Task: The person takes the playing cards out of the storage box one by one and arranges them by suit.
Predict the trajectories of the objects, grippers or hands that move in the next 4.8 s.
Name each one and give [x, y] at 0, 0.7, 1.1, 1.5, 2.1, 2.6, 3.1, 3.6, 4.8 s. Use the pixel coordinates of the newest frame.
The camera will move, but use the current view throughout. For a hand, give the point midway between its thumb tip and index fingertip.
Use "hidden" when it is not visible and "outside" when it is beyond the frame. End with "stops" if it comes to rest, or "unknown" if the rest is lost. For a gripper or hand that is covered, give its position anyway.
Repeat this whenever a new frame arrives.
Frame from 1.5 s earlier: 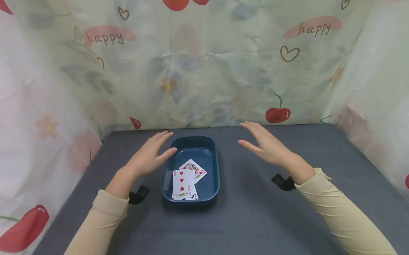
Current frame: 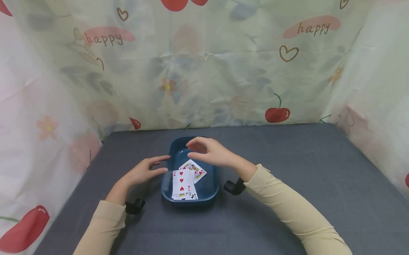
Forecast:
three of hearts card: [181, 183] [181, 183] [181, 183] [182, 182] [181, 177] [182, 162] [193, 158] [213, 146] [233, 155]
right hand: [189, 151] [178, 157] [180, 164] [181, 171] [181, 166] [184, 151] [193, 146] [215, 135] [234, 144]

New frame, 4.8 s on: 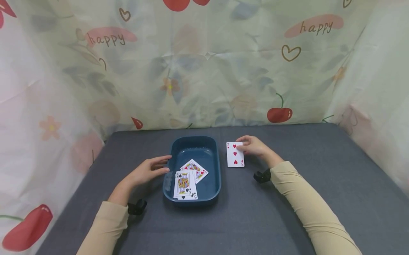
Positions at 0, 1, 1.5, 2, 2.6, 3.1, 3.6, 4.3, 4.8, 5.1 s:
right hand: [236, 144] [236, 145] [225, 141] [206, 142] [189, 147] [179, 152] [181, 162] [183, 174] stops

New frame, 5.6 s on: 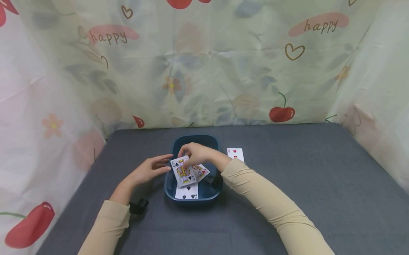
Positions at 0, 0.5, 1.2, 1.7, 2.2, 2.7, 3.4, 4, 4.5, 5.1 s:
king of spades card: [183, 171] [191, 159] [211, 152] [228, 153] [242, 155] [253, 155] [258, 155] stops
right hand: [182, 161] [190, 149] [211, 142] [226, 141] [241, 143] [253, 144] [259, 147] [259, 146] [252, 142] [226, 139]

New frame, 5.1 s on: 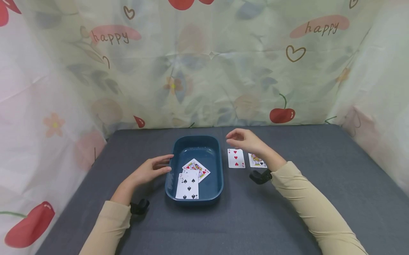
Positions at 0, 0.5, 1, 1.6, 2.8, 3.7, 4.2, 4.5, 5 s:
five of spades card: [189, 186] [189, 186] [189, 186] [189, 186] [190, 188] [194, 173] [206, 162] [219, 154] [242, 152]
right hand: [227, 140] [203, 146] [186, 150] [184, 167] [185, 178] [188, 159] [203, 148] [217, 140] [240, 138]

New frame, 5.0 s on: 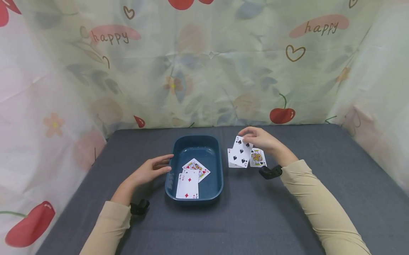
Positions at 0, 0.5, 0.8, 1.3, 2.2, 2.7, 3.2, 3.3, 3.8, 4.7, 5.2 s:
five of spades card: [242, 152] [257, 152] [258, 154] stops
right hand: [240, 138] [253, 139] [254, 141] [254, 143] [253, 145] [253, 141] [232, 139] [225, 139] [202, 144] [183, 159] [184, 170]

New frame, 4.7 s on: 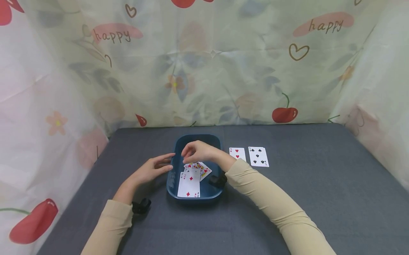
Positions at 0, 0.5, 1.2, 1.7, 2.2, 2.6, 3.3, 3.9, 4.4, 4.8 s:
two of diamonds card: [189, 186] [189, 186] [190, 185] [190, 184] [188, 173] [194, 161] [230, 150] [251, 150] [271, 151] [279, 152]
right hand: [185, 158] [186, 169] [188, 175] [188, 173] [188, 162] [196, 149] [229, 137] [250, 137] [270, 138] [278, 140]

